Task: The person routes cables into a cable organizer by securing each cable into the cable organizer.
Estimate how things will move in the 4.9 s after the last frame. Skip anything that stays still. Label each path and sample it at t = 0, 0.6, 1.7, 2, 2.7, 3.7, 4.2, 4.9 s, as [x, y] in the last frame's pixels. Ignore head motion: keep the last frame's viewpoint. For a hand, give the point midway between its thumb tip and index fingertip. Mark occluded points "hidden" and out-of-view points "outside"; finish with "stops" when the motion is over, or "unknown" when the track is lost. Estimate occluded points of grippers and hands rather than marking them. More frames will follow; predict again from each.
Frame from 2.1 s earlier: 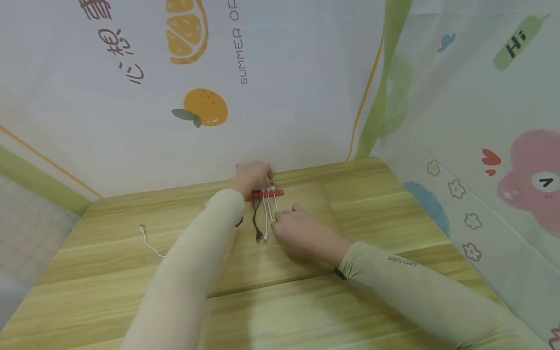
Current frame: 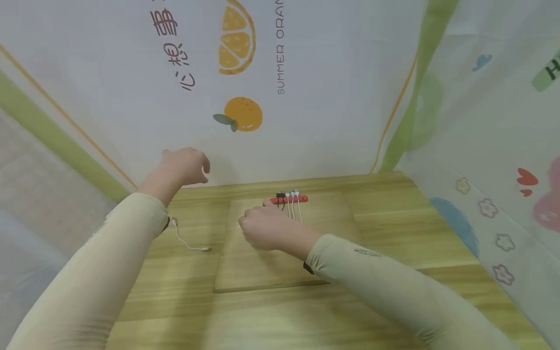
short white cable: [186, 244] [186, 244] [186, 244] [185, 240] [182, 247] [183, 237] [192, 218] [190, 201]
left hand: [201, 177] [177, 198] [168, 219] [169, 218] [167, 223] [173, 199] [181, 188] [176, 168]
right hand: [245, 233] [213, 238] [201, 254] [202, 252] [204, 255] [201, 258] [199, 251] [203, 238]

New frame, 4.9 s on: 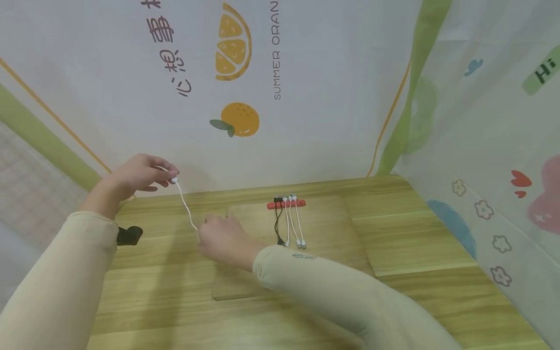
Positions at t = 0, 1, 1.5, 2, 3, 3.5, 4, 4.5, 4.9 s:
short white cable: [187, 207] [211, 204] [241, 200] [264, 203] [304, 209] [305, 212] [304, 214] [305, 218] [305, 219]
left hand: [173, 174] [198, 177] [232, 179] [253, 179] [290, 188] [291, 193] [293, 195] stops
right hand: [201, 244] [225, 231] [244, 234] [268, 234] [304, 239] [307, 237] [307, 238] [306, 242] [309, 247]

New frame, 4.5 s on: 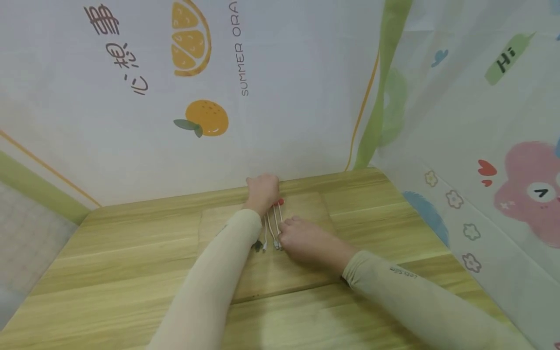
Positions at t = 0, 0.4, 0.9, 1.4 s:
left hand: [272, 195] [272, 197] [269, 194] [258, 183]

